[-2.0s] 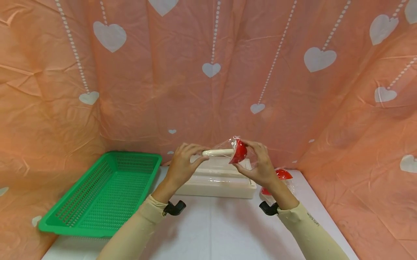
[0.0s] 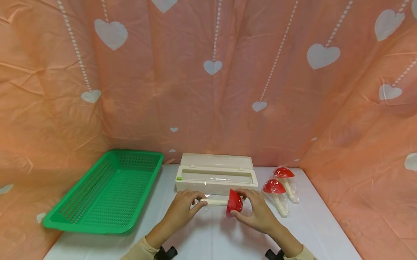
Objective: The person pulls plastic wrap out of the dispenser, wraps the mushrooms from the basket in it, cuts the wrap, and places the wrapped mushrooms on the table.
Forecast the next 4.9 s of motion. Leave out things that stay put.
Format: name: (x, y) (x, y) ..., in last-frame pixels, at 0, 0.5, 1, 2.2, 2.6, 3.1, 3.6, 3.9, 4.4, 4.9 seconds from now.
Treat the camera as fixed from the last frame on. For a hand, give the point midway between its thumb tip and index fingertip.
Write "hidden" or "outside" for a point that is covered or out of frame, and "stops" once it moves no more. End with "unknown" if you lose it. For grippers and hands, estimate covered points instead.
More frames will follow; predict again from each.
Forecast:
red-capped toy mushroom: (227, 203) (223, 199) (222, 198) (221, 201) (222, 201) (223, 200) (219, 201) stops
left hand: (205, 202) (202, 201) (202, 199) (201, 206) (189, 203) (199, 195) (196, 201) (204, 205) (202, 204) (198, 203)
right hand: (230, 202) (226, 195) (235, 194) (225, 203) stops

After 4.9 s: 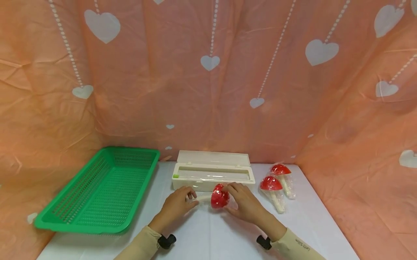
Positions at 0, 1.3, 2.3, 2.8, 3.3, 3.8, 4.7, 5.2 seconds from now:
left hand: (195, 201) (184, 188) (173, 185) stops
right hand: (222, 199) (219, 198) (218, 198) (216, 188) (200, 177) (189, 176) (179, 174) (175, 177)

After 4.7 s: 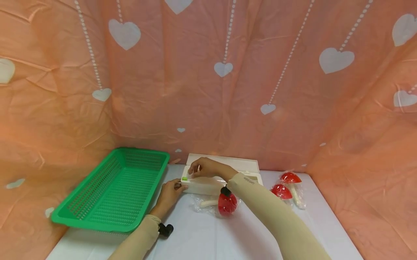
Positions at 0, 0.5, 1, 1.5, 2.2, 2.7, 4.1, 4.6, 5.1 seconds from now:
sheet of clear plastic wrap: (207, 196) (207, 196) (206, 196) (207, 197) (208, 197) (209, 196) (214, 196) (216, 199) (220, 203)
small green cutter slider: (184, 178) (185, 178) (184, 179) (186, 178) (204, 181) (225, 183) hidden hidden (262, 186)
left hand: (183, 185) (183, 185) (183, 184) (183, 184) (183, 185) (183, 184) (184, 189) (196, 204) (210, 215)
right hand: (188, 176) (185, 179) (185, 180) (189, 180) (206, 181) (227, 183) (250, 190) (247, 197) (240, 207)

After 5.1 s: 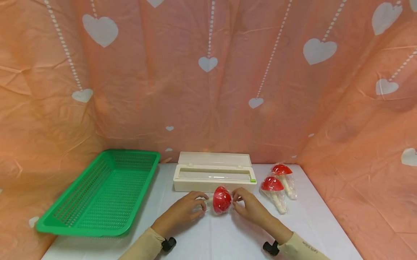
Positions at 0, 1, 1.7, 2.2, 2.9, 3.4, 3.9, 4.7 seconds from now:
left hand: (202, 212) (207, 196) (207, 202) (214, 189) (220, 196) (206, 193) (192, 217) (201, 208)
right hand: (232, 203) (225, 197) (222, 196) (232, 206) (227, 197) (226, 196) stops

